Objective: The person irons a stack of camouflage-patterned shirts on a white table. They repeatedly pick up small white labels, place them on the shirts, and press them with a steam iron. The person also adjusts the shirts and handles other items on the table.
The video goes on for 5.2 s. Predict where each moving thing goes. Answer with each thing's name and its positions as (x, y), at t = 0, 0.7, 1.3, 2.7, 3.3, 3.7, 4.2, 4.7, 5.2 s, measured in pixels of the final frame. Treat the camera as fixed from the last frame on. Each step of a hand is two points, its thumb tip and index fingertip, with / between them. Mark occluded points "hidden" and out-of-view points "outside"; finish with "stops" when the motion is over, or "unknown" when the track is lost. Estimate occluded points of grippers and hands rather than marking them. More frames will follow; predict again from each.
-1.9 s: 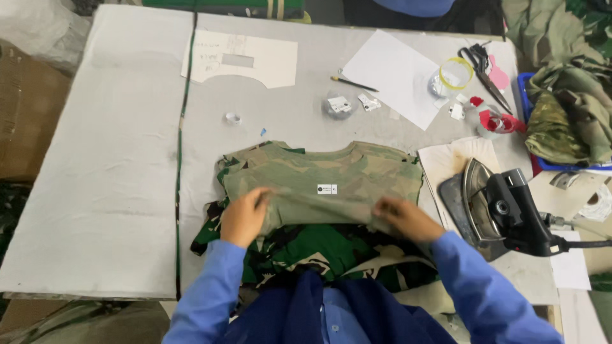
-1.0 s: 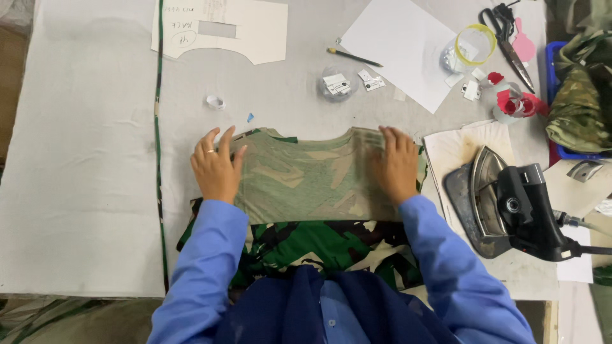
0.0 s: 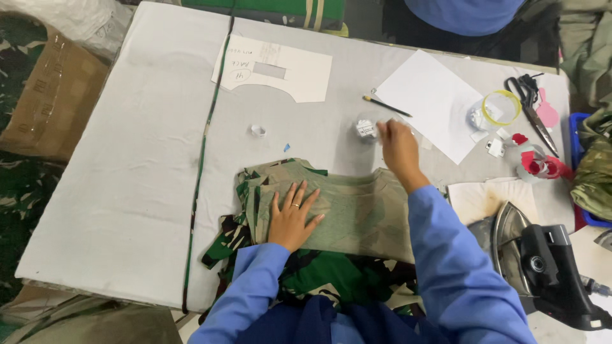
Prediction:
black steam iron: (535, 263) (535, 263) (535, 263) (530, 262) (323, 214) (508, 244) (528, 259) stops
camouflage shirt: (339, 274) (339, 274) (339, 274) (339, 274) (339, 274) (339, 274) (344, 293) (344, 295) (341, 288)
small white label: hidden (335, 216) (348, 219) stops
left hand: (322, 215)/(317, 191) (335, 223)/(330, 219) (333, 222)/(305, 193) (274, 197)/(265, 185) (260, 186)/(258, 188) (262, 184)/(256, 187) (329, 257)/(330, 247) (343, 303)/(334, 288) (303, 275)/(308, 268)
right hand: (378, 124)/(384, 137) (394, 213)/(395, 206) (356, 220)/(377, 215) (535, 227)/(557, 239) (305, 227)/(311, 201) (498, 211)/(517, 207) (350, 311)/(350, 290) (353, 290)/(356, 290) (378, 286)/(369, 276)

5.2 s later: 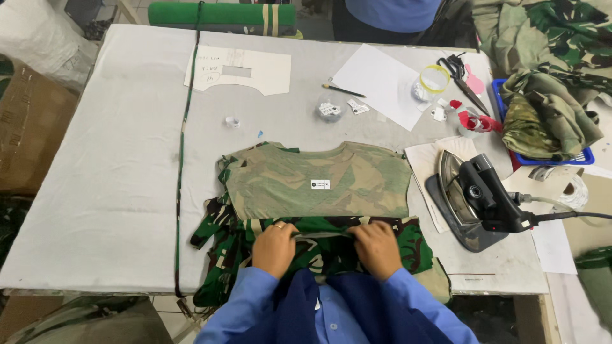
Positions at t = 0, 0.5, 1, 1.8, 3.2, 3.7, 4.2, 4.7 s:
camouflage shirt: (325, 239) (323, 190) stops
small white label: hidden hidden hidden hidden (328, 105) (330, 108) (334, 138) (323, 193)
left hand: (291, 240)/(294, 234) (265, 170)/(266, 166) (257, 167)/(251, 169) (303, 193)/(298, 171) (296, 180)/(285, 161) (315, 187)/(309, 173) (308, 176)/(305, 166) (312, 194)/(303, 188)
right hand: (359, 240)/(349, 232) (388, 170)/(391, 165) (377, 159)/(382, 158) (363, 172)/(360, 154) (330, 105)/(334, 101) (338, 111)/(336, 107) (322, 138)/(329, 137) (328, 196)/(330, 193)

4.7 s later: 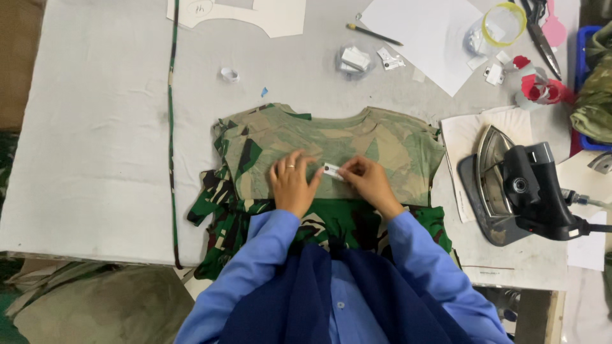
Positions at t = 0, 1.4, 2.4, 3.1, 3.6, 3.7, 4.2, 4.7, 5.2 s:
black steam iron: (521, 184) (521, 184) (329, 161) (511, 185) (520, 186) stops
camouflage shirt: (337, 224) (337, 224) (337, 224) (337, 224) (337, 223) (334, 219) (337, 218) (334, 222) (329, 206)
left hand: (321, 171)/(312, 163) (297, 153)/(272, 128) (243, 141)/(243, 128) (242, 142)/(244, 127) (319, 245)/(325, 237) (326, 237)/(327, 230) (330, 241)/(323, 239) (317, 242)/(323, 235) (273, 200)/(265, 196)
right hand: (340, 174)/(342, 170) (415, 156)/(432, 142) (308, 176)/(332, 158) (518, 154)/(529, 173) (340, 232)/(343, 237) (331, 252)/(341, 230) (345, 256)/(348, 246) (350, 253)/(347, 249) (410, 218)/(412, 209)

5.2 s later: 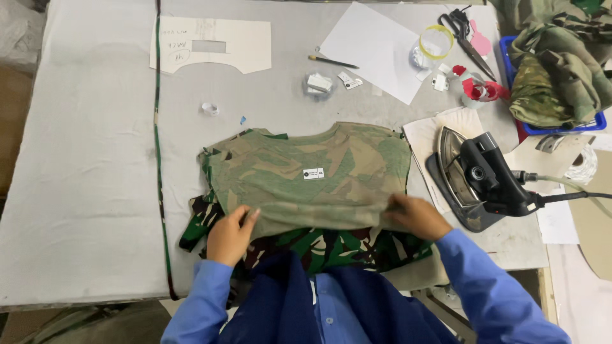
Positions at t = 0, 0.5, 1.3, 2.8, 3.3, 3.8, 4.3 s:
black steam iron: (480, 174) (480, 174) (480, 174) (480, 174) (480, 174) (480, 174) (420, 148)
camouflage shirt: (316, 216) (314, 181) (314, 173) stops
small white label: hidden hidden (316, 79) (316, 168) stops
left hand: (260, 212)/(252, 211) (255, 156)/(247, 156) (285, 167)/(269, 144) (306, 174)/(270, 149) (307, 174)/(273, 147) (291, 165)/(262, 149) (234, 158)/(218, 154)
right hand: (390, 215)/(391, 207) (371, 140)/(373, 138) (320, 84)/(322, 77) (323, 174)/(342, 163) (325, 174)/(342, 162) (402, 148)/(418, 137) (411, 142)/(429, 141)

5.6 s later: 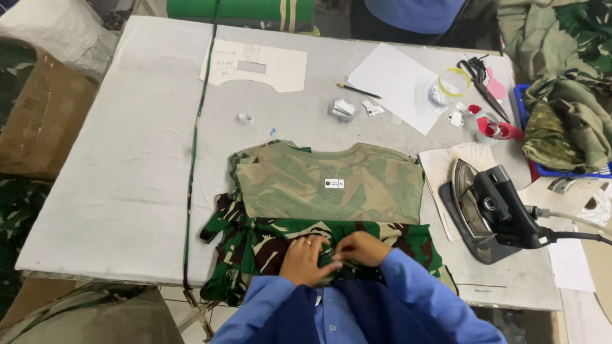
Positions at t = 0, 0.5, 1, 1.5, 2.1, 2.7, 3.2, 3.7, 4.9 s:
camouflage shirt: (333, 243) (331, 245) (333, 244) (333, 247) (334, 226) (337, 190) (332, 189) stops
small white label: hidden hidden hidden hidden hidden hidden hidden (343, 107) (322, 155)
left hand: (340, 264)/(326, 242) (336, 259)/(330, 255) (334, 261)/(323, 255) (337, 265)/(332, 248) (279, 221)/(278, 221) (289, 170)/(275, 170) (277, 161)/(262, 156) (314, 187)/(311, 163) (317, 170)/(318, 163)
right hand: (336, 258)/(338, 257) (337, 262)/(344, 260) (345, 263)/(342, 261) (343, 254)/(339, 251) (397, 224)/(400, 225) (386, 173)/(397, 170) (379, 159)/(391, 154) (352, 111)/(350, 107) (328, 154)/(326, 146)

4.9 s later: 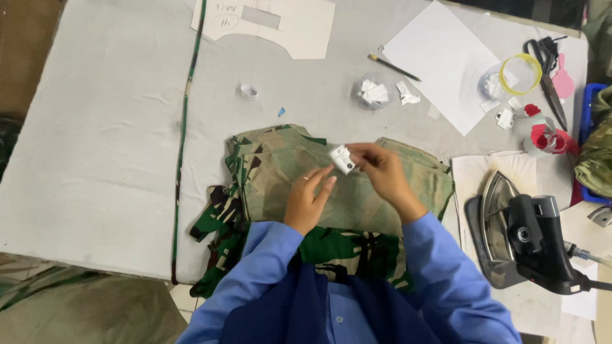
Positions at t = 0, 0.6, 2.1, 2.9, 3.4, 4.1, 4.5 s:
small white label: (342, 159) (345, 178) (353, 176) (356, 209) (352, 190) stops
small white label: hidden hidden (359, 164) (382, 79) stops
left hand: (333, 178)/(335, 166) (341, 181)/(344, 179) (350, 183)/(333, 156) (351, 212)/(346, 213) (331, 194)/(309, 165) (341, 195)/(313, 157) (280, 170)/(266, 148)
right hand: (350, 159)/(348, 147) (357, 179)/(356, 175) (360, 173)/(365, 171) (353, 216)/(364, 193) (362, 194)/(378, 187) (363, 196)/(381, 188) (535, 212)/(551, 220)

